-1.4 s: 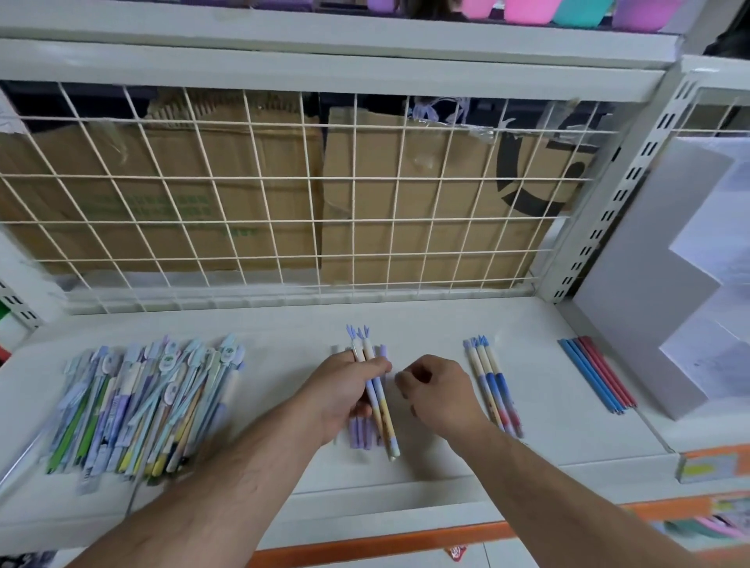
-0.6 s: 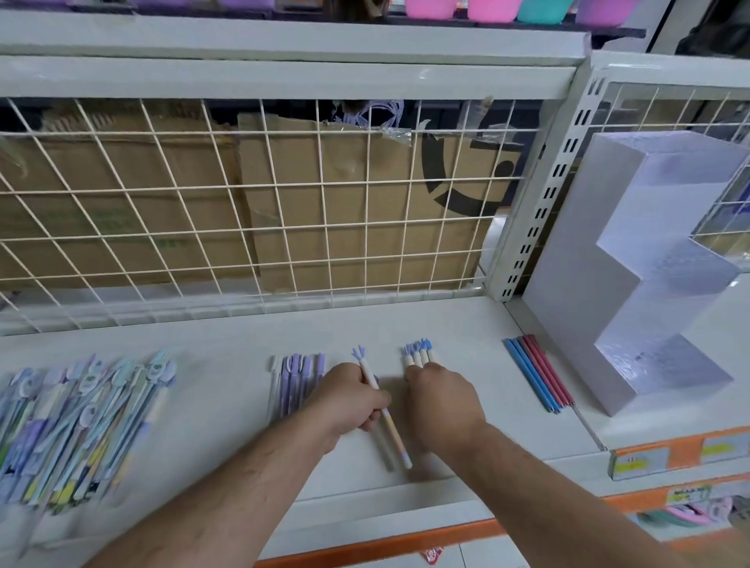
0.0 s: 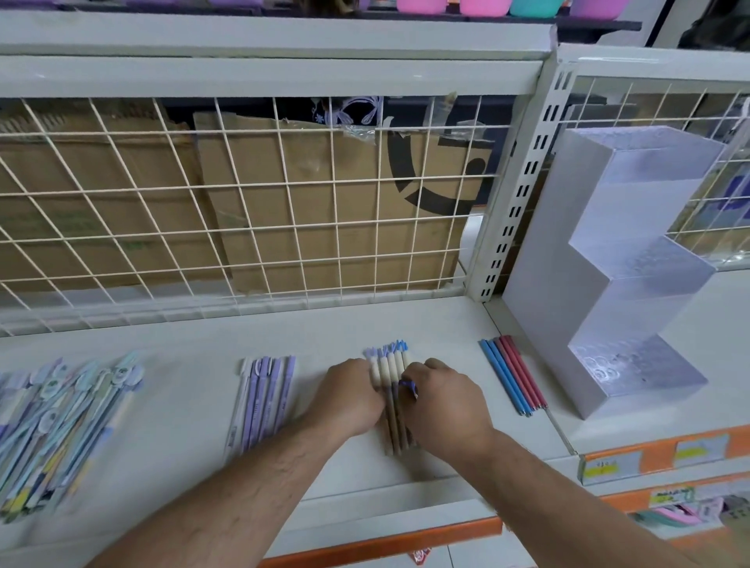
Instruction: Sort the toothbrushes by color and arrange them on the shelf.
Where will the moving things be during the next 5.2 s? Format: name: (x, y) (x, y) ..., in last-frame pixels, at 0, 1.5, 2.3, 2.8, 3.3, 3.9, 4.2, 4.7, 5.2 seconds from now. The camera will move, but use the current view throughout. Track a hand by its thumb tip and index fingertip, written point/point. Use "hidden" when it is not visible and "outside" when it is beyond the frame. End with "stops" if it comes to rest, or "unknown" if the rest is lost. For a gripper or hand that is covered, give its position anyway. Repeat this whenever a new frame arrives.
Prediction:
cream pen with blue tip: hidden hidden hidden hidden (222, 400) (349, 382) (380, 377) (375, 373) (355, 395)
slim pale blue pen: hidden hidden (128, 392) (125, 430) (216, 414) (308, 416) (325, 412) (328, 410) (304, 415)
slim pale grey-blue pen: hidden hidden hidden hidden outside (192, 435) (252, 420) (264, 407) (167, 425)
left hand: (373, 386)/(375, 384) (225, 406)/(214, 394) (102, 435)/(120, 419) (138, 423)/(141, 421) (227, 400)/(244, 404) (315, 387)/(316, 397) (333, 387)/(334, 392) (333, 388)/(336, 391) (310, 389)/(314, 397)
right hand: (406, 380)/(408, 384) (264, 429)/(271, 426) (163, 415)/(173, 393) (193, 419)/(200, 411) (217, 425)/(231, 417) (353, 399)/(356, 379) (390, 386)/(396, 380) (386, 380)/(390, 373) (309, 406)/(317, 394)

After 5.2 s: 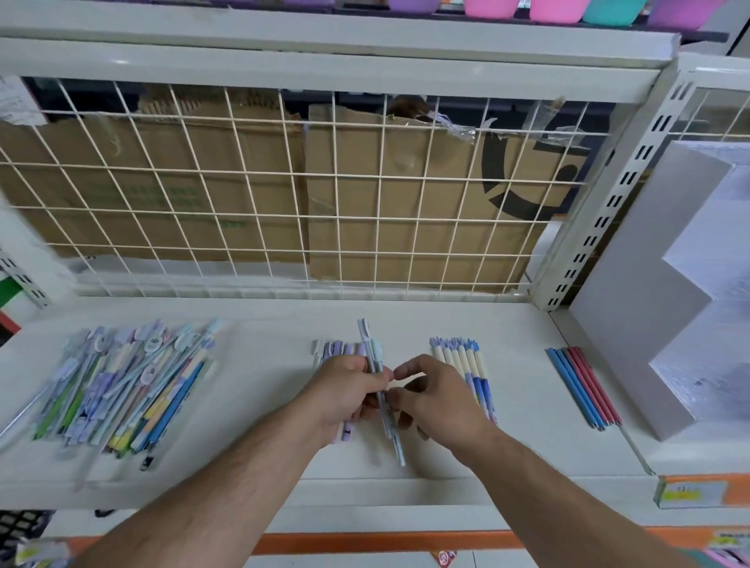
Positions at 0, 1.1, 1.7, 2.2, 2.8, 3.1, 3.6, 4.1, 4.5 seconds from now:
slim pale blue pen: (386, 398) (302, 386) (290, 359) (291, 387) stops
slim pale grey-blue pen: (374, 375) (319, 385) (306, 374) (306, 386) stops
solid blue pen: (176, 405) (176, 405) (176, 405) (176, 405) hidden hidden hidden hidden (271, 381)
left hand: (387, 375)/(389, 383) (288, 375)/(294, 381) (273, 379)/(291, 380) (282, 384)/(281, 378) (196, 391)/(188, 381) (204, 388)/(195, 369) (199, 398)/(204, 378) (207, 397)/(214, 394) (269, 356)/(271, 367)
right hand: (389, 390)/(396, 380) (328, 381)/(322, 361) (299, 368)/(290, 367) (318, 370)/(312, 380) (298, 378)/(293, 386) (310, 378)/(301, 394) (304, 380)/(296, 388) (308, 378)/(300, 391) (296, 375)/(298, 389)

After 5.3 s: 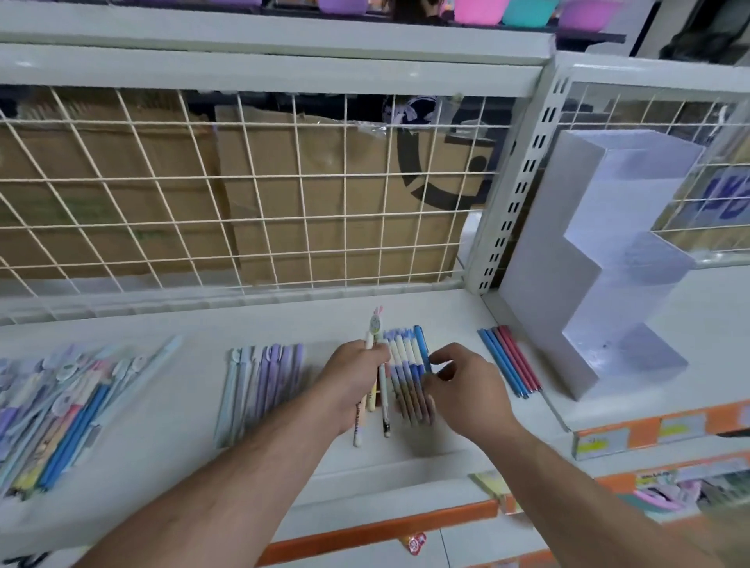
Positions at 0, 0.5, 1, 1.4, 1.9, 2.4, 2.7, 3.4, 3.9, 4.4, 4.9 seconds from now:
solid blue pen: (423, 351) (500, 342) (496, 347) (497, 360) stops
grey-green pen with round top: (381, 375) (433, 367) (436, 367) (426, 369) (348, 376) (239, 381) stops
cream pen with purple band: (363, 392) (408, 382) (410, 383) (399, 388) (322, 397) (186, 411) (189, 412) (249, 390) (287, 381) (376, 372) (395, 376)
pink and yellow pen: (375, 361) (432, 351) (434, 351) (419, 354) (324, 369) (167, 385) (164, 380) (245, 360) (289, 357) (395, 356) (432, 356)
left hand: (384, 351)/(391, 364) (437, 342)/(437, 352) (440, 343)/(440, 351) (428, 343)/(430, 353) (333, 377)/(342, 368) (190, 374)/(195, 375) (188, 378)/(193, 375) (231, 376)/(250, 366) (282, 367)/(285, 363) (374, 370)/(374, 376) (409, 357)/(397, 344)
right hand: (430, 370)/(429, 358) (519, 361)/(510, 352) (516, 360)/(512, 350) (432, 361)/(441, 367) (353, 383)/(353, 375) (250, 387)/(243, 382) (208, 387)/(209, 385) (259, 382)/(262, 379) (300, 378)/(304, 376) (394, 372)/(399, 371) (431, 374)/(433, 372)

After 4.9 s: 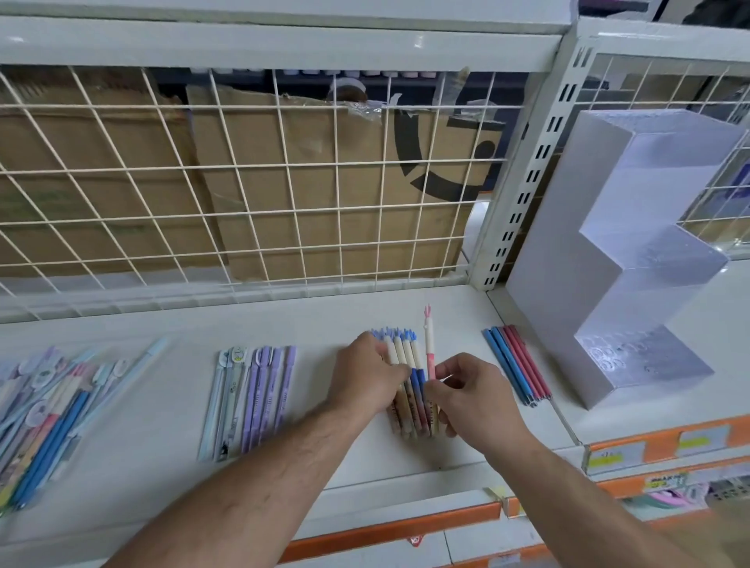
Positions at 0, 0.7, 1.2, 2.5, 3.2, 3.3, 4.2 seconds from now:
cream pen with purple band: (393, 381) (383, 350) (383, 350) hidden hidden hidden hidden
pink and yellow pen: (431, 365) (377, 363) (361, 353) (334, 394) (334, 394) (334, 394) hidden
long light blue pen: (117, 389) (117, 389) (117, 389) (124, 375) (144, 361) (141, 349) (337, 345)
light blue pen with round top: hidden hidden (67, 421) hidden hidden (110, 371) (349, 360)
pair of solid blue pens: (49, 449) (49, 449) (49, 449) hidden (92, 468) (124, 444) (374, 419)
left hand: (407, 362)/(394, 349) (342, 362)/(353, 353) (314, 372)/(325, 369) (108, 419)/(82, 407) (123, 391)/(124, 400) (141, 374)/(143, 383) (376, 346)/(399, 351)
right hand: (430, 382)/(432, 381) (387, 380)/(392, 386) (380, 388)/(372, 378) (174, 405)/(179, 391) (192, 411)/(194, 421) (197, 411)/(197, 418) (378, 412)/(386, 402)

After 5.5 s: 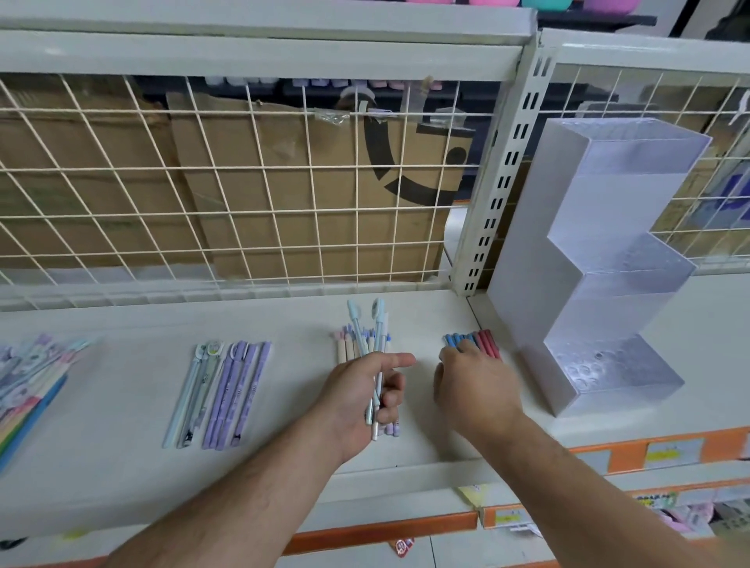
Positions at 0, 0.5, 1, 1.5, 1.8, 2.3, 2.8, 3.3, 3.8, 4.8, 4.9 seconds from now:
long light blue pen: (363, 351) (337, 354) (328, 353) (301, 365) (262, 369) (176, 364) (137, 369) (153, 377) (163, 383) (163, 395) (163, 395)
light blue pen with round top: (377, 354) (352, 355) (343, 355) (315, 367) (277, 374) (188, 368) (142, 365) (175, 391) stops
slim white pen: (380, 381) (352, 383) (342, 383) (311, 398) (289, 390) (238, 374) (210, 391) stops
pair of solid blue pens: (455, 344) (451, 350) (453, 349) (461, 370) stops
pink and yellow pen: hidden hidden hidden hidden outside outside outside outside outside (65, 375) (79, 376)
left hand: (404, 368)/(417, 367) (380, 372)/(389, 373) (369, 373)/(384, 372) (331, 389)/(345, 396) (289, 395)/(309, 404) (195, 388)/(208, 407) (124, 387)/(138, 401) (159, 394)/(153, 396) (159, 399)/(170, 378) (51, 409)/(54, 394) (55, 409)/(54, 399)
right hand: (451, 393)/(453, 388) (456, 388)/(448, 381) (452, 379)/(449, 381) (320, 365)/(319, 386) (299, 363)/(298, 373) (242, 354)/(239, 368) (214, 373)/(221, 387) (217, 370)/(213, 385) (218, 368)/(211, 382) (164, 367)/(152, 376) (166, 368)/(155, 379)

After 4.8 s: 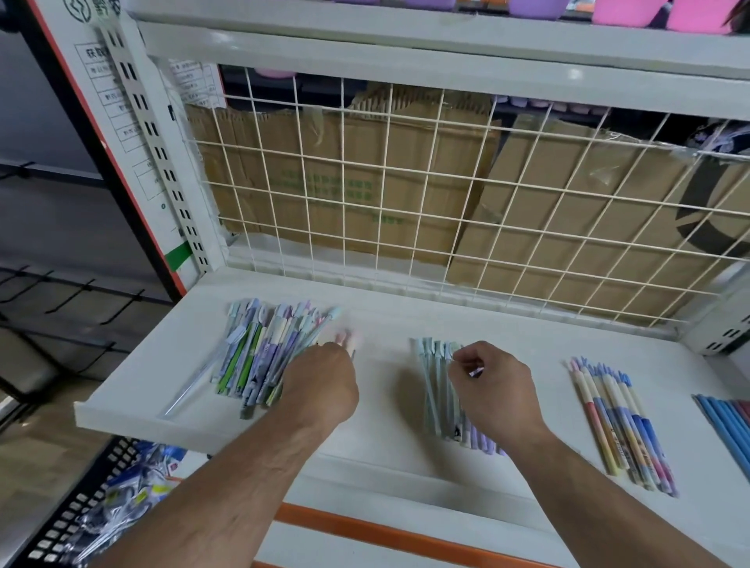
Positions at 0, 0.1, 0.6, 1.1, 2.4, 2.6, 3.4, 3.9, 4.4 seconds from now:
solid blue pen: hidden hidden hidden (488, 378) outside outside stops
solid green pen: hidden hidden hidden (481, 410) (740, 457) (749, 455) (720, 410) (745, 427) outside
pink and yellow pen: (350, 345) (363, 349) (377, 357) (466, 362) (699, 409) (701, 405) (669, 393) (660, 391) (607, 391)
pink and yellow pen: (340, 340) (344, 343) (366, 357) (467, 407) (703, 461) (706, 461) (679, 451) (671, 448) (645, 423)
left hand: (337, 372)/(331, 358) (339, 373)/(333, 363) (352, 376)/(351, 369) (477, 377)/(488, 382) (712, 428)/(723, 434) (716, 422)/(725, 427) (685, 414)/(696, 418) (680, 408)/(686, 410) (619, 405)/(640, 413)
right hand: (456, 363)/(451, 370) (458, 364)/(453, 373) (472, 368)/(463, 385) (493, 389)/(499, 387) outside (722, 447)/(734, 446) (725, 442)/(707, 442) (707, 415)/(705, 428) (640, 413)/(647, 410)

